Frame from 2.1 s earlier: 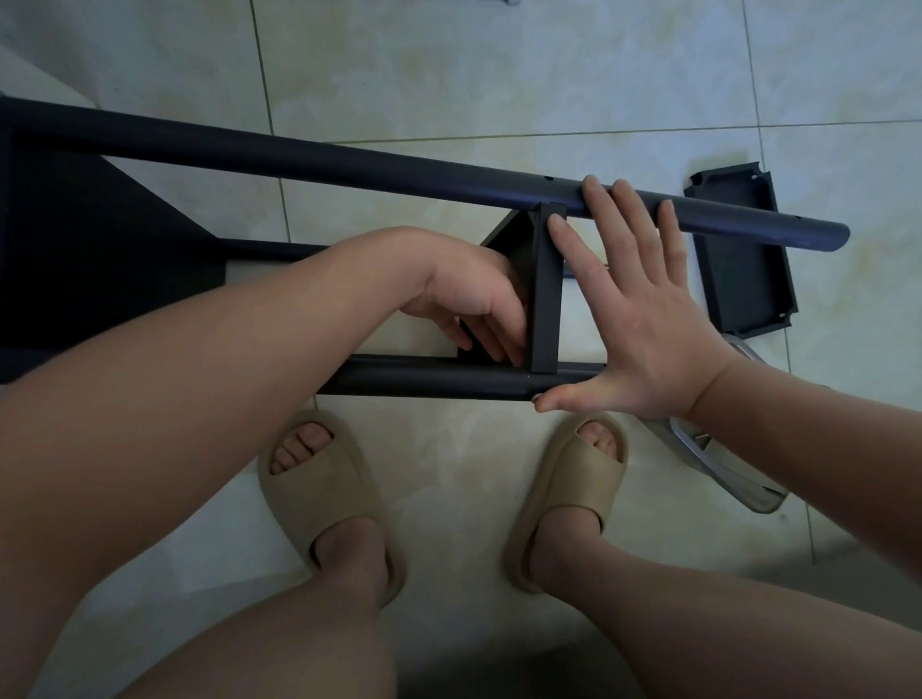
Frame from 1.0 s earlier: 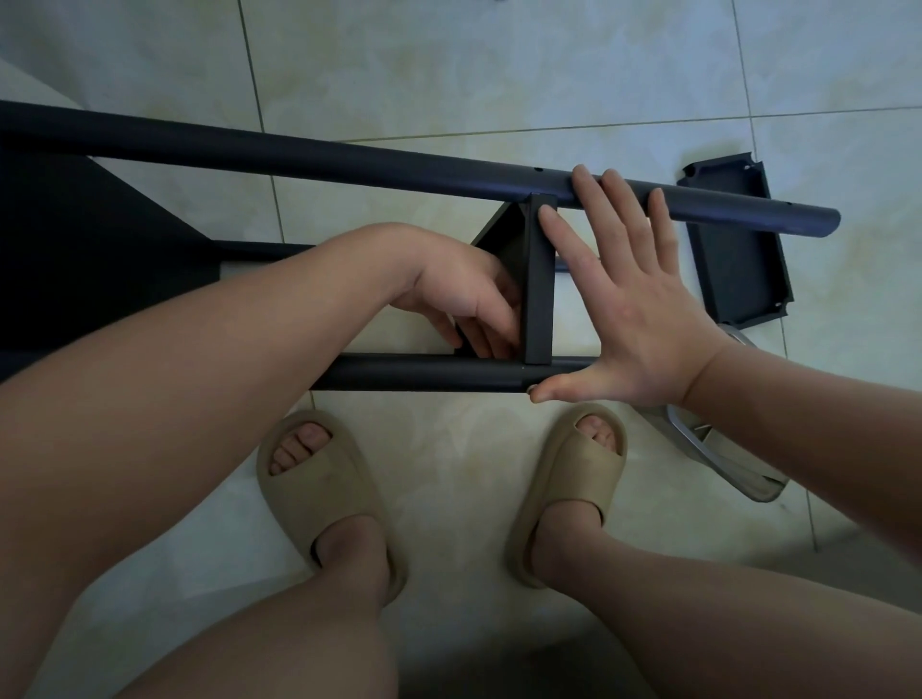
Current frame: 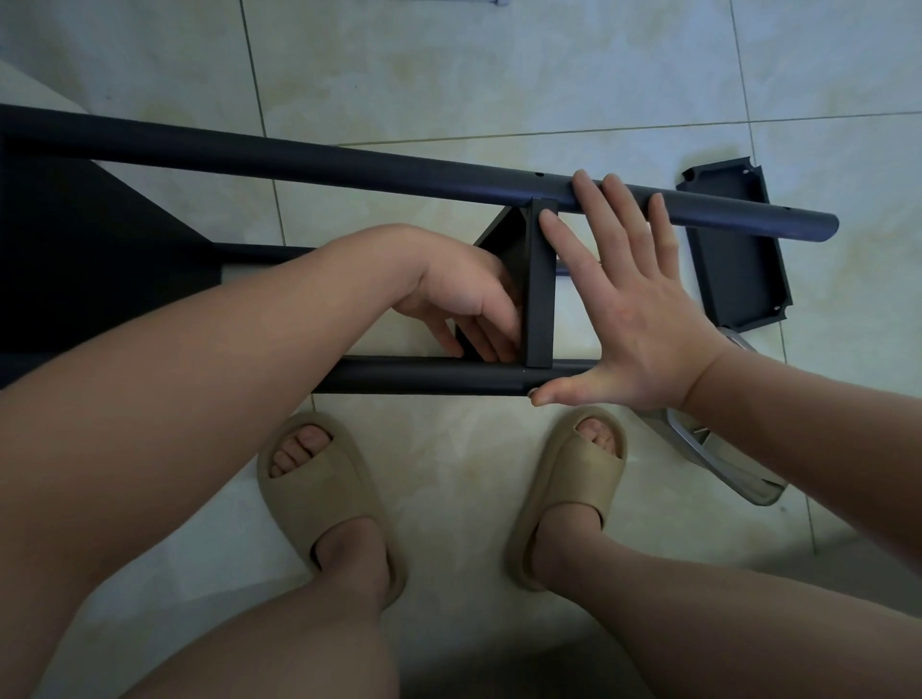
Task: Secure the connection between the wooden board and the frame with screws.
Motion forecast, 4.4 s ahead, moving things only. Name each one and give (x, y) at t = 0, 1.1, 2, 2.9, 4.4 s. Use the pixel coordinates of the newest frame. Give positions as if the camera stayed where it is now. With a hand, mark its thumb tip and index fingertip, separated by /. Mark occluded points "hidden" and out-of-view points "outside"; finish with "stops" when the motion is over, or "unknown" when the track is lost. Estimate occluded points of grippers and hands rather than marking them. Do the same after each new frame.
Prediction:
right hand: (518, 384)/(549, 213) (517, 384)/(548, 214) (517, 396)/(544, 202) (512, 398)/(521, 215) (510, 384)/(543, 197)

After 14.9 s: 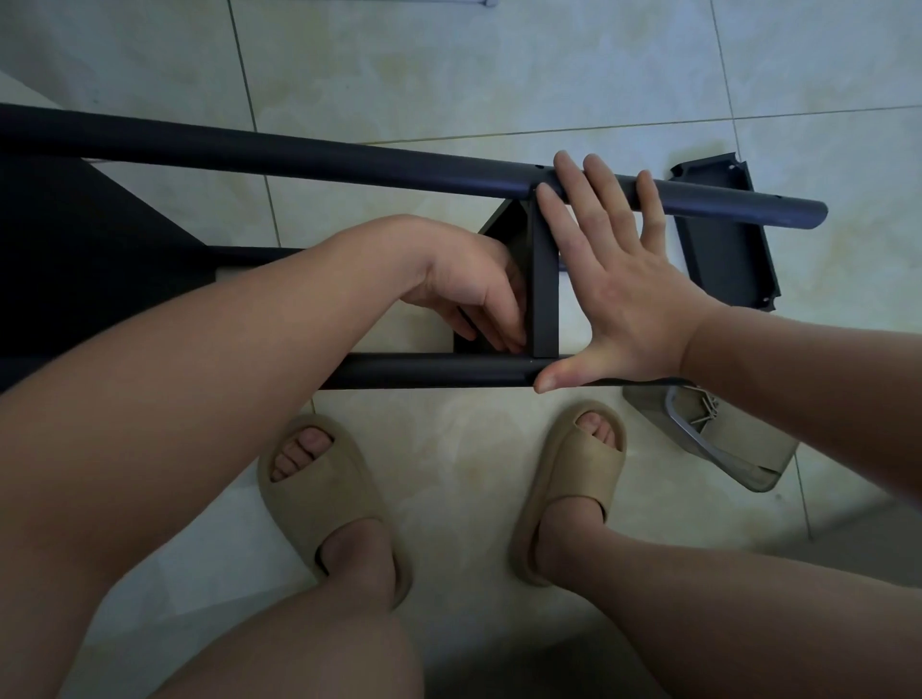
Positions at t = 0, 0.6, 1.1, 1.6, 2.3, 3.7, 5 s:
black shelf rack frame: (543, 272) (542, 273) (543, 271) (542, 272) (543, 273) (543, 273) (563, 351)
left hand: (515, 346)/(529, 345) (519, 346)/(530, 348) (515, 345)/(528, 346) (516, 347)/(530, 344) (517, 349)/(529, 351) (512, 350)/(528, 349) (463, 324)/(461, 310)
right hand: (518, 374)/(541, 193) (518, 373)/(542, 192) (517, 374)/(542, 193) (519, 374)/(542, 193) (519, 376)/(543, 193) (519, 374)/(541, 193) (662, 419)/(637, 307)

